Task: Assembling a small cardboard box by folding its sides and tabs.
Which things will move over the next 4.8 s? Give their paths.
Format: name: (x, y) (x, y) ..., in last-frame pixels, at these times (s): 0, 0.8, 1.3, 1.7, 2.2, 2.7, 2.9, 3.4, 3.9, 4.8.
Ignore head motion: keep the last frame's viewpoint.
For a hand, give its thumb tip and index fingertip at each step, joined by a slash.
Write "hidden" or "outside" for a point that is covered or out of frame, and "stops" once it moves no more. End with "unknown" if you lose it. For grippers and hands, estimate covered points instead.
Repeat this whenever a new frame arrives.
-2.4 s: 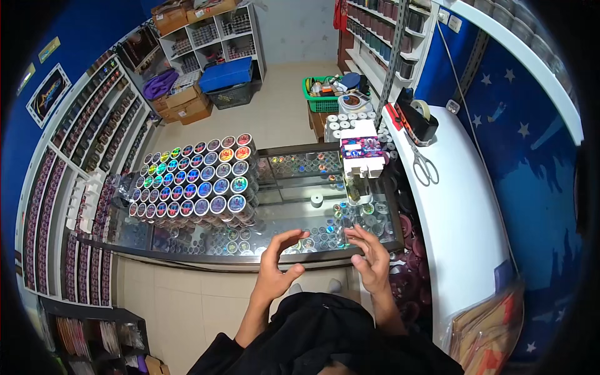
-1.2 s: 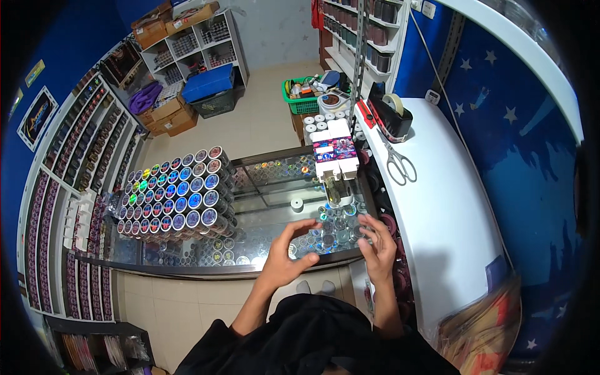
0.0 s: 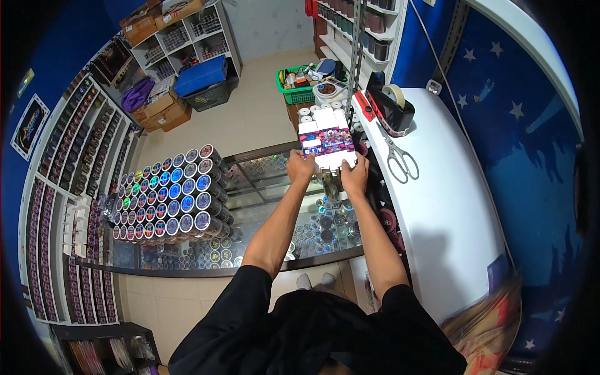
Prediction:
colorful printed cardboard box with white flaps: (326, 142) (307, 178) (306, 192) (312, 196) (307, 214) (316, 225) (315, 223) (314, 223) (306, 224) (300, 221)
left hand: (313, 154)/(301, 156) (286, 198)/(281, 194) (288, 214)/(276, 200) (301, 218)/(285, 200) (279, 225)/(278, 219) (297, 236)/(285, 243) (298, 234)/(285, 242) (278, 233)/(294, 221) (310, 246)/(306, 226) (288, 223)/(294, 225)
right hand: (344, 162)/(357, 152) (331, 184)/(335, 174) (319, 204)/(328, 186) (317, 208)/(331, 186) (331, 223)/(332, 217) (323, 229)/(331, 224) (317, 233)/(328, 224) (318, 229)/(328, 216) (309, 234)/(313, 227) (314, 232)/(310, 229)

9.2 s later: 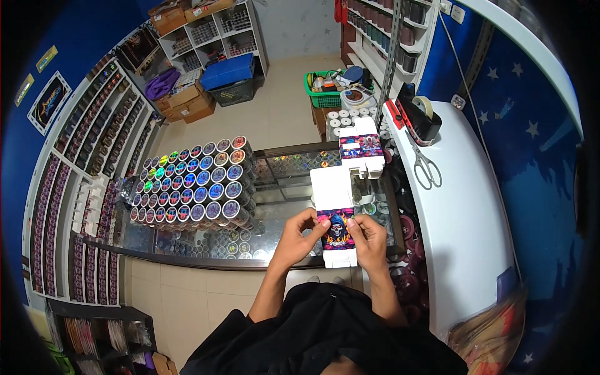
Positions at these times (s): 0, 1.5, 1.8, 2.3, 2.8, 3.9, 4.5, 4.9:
colorful printed cardboard box with white flaps: (336, 223) (345, 227) (344, 220) (339, 219) (327, 213) (325, 211) (331, 216) (336, 220)
left hand: (328, 219)/(323, 226) (356, 253)/(328, 196) (323, 226)/(328, 211) (317, 218)/(324, 213) (323, 223)/(327, 215) (330, 223)/(331, 213) (323, 217)/(314, 211) (326, 218)/(319, 222)
right hand: (348, 221)/(346, 225) (349, 230)/(351, 224) (366, 217)/(363, 216) (376, 213)/(363, 217) (340, 232)/(342, 214) (338, 219)/(341, 205) (341, 221)/(337, 212) (349, 216)/(344, 223)

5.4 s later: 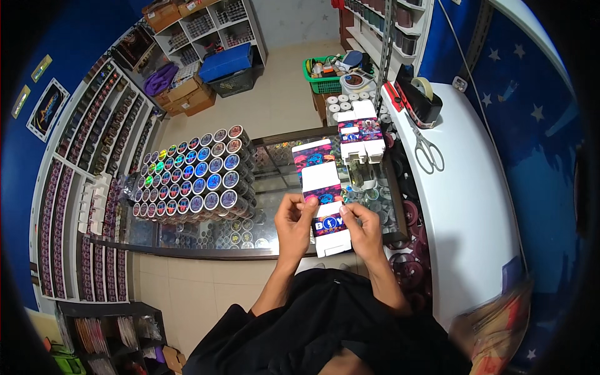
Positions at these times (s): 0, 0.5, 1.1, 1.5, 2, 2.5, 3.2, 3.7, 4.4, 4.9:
colorful printed cardboard box with white flaps: (324, 201) (327, 197) (329, 197) (339, 208) (328, 201) (328, 196) (332, 197) (334, 185) (333, 188) (333, 190)
left hand: (313, 200)/(309, 204) (313, 204)/(314, 207) (321, 209)/(319, 211) (331, 219)/(327, 222) (322, 215)/(318, 218) (316, 208)/(314, 211) (303, 208)/(305, 206) (308, 202)/(304, 189) (313, 207)/(304, 195) (306, 207)/(305, 199)
right hand: (341, 212)/(339, 217) (348, 213)/(345, 218) (349, 212)/(344, 217) (356, 206)/(351, 214) (348, 204)/(343, 208) (348, 211)/(349, 194) (358, 204)/(362, 192) (350, 206)/(367, 184) (358, 204)/(366, 189) (360, 202)/(359, 190)

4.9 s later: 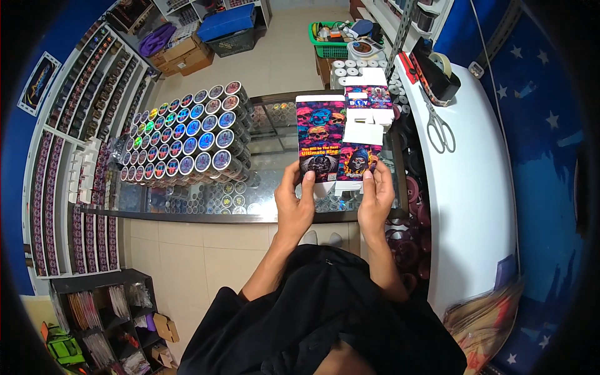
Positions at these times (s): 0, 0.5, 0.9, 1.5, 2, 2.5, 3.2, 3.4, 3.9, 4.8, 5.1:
colorful printed cardboard box with white flaps: (338, 154) (333, 157) (327, 151) (333, 168) (333, 170) (318, 157) (321, 161) (312, 159) (323, 159) (324, 187) (326, 191)
left hand: (308, 171)/(307, 161) (305, 176)/(308, 170) (313, 187)/(311, 175) (330, 219)/(329, 187) (321, 184)/(305, 155) (292, 168)/(282, 154) (297, 174)/(297, 175) (294, 174)/(291, 177) (299, 183)/(295, 182) (311, 236)/(318, 181) (316, 250)/(317, 169)
right hand: (366, 170)/(366, 157) (365, 169)/(365, 155) (326, 188)/(362, 146) (328, 199)/(334, 150) (357, 187)/(331, 157) (337, 168)/(332, 156) (347, 162)/(355, 150) (335, 171)/(360, 143) (333, 172)/(358, 136) (331, 177)/(348, 175) (333, 181)/(344, 173)

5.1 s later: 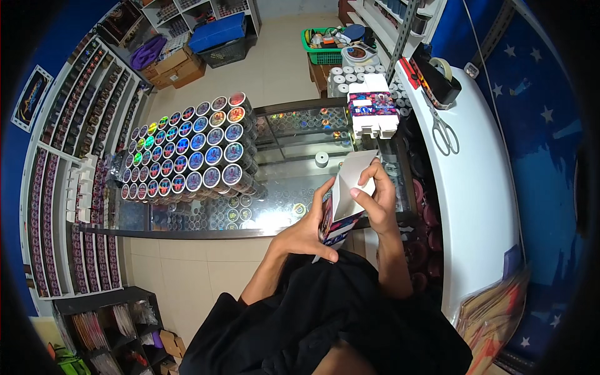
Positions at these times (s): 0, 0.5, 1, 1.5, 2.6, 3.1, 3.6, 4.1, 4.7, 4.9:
colorful printed cardboard box with white flaps: (345, 202) (327, 186) (320, 181) (329, 195) (291, 202) (273, 210) (282, 211) (264, 216) (212, 223) (204, 222)
left hand: (340, 261)/(332, 180) (340, 222)/(311, 179) (342, 211)/(310, 178) (322, 228)/(321, 182) (258, 212)/(262, 212) (240, 219)/(242, 215) (248, 219)/(248, 216) (231, 227)/(232, 224) (187, 232)/(189, 229) (180, 230)/(183, 227)
right hand: (352, 192)/(362, 183) (329, 210)/(342, 166) (333, 200)/(344, 166) (342, 202)/(347, 170) (323, 202)/(322, 197) (308, 210)/(307, 204) (318, 210)/(318, 204) (299, 215)/(298, 209) (239, 223)/(241, 217) (231, 223)/(233, 218)

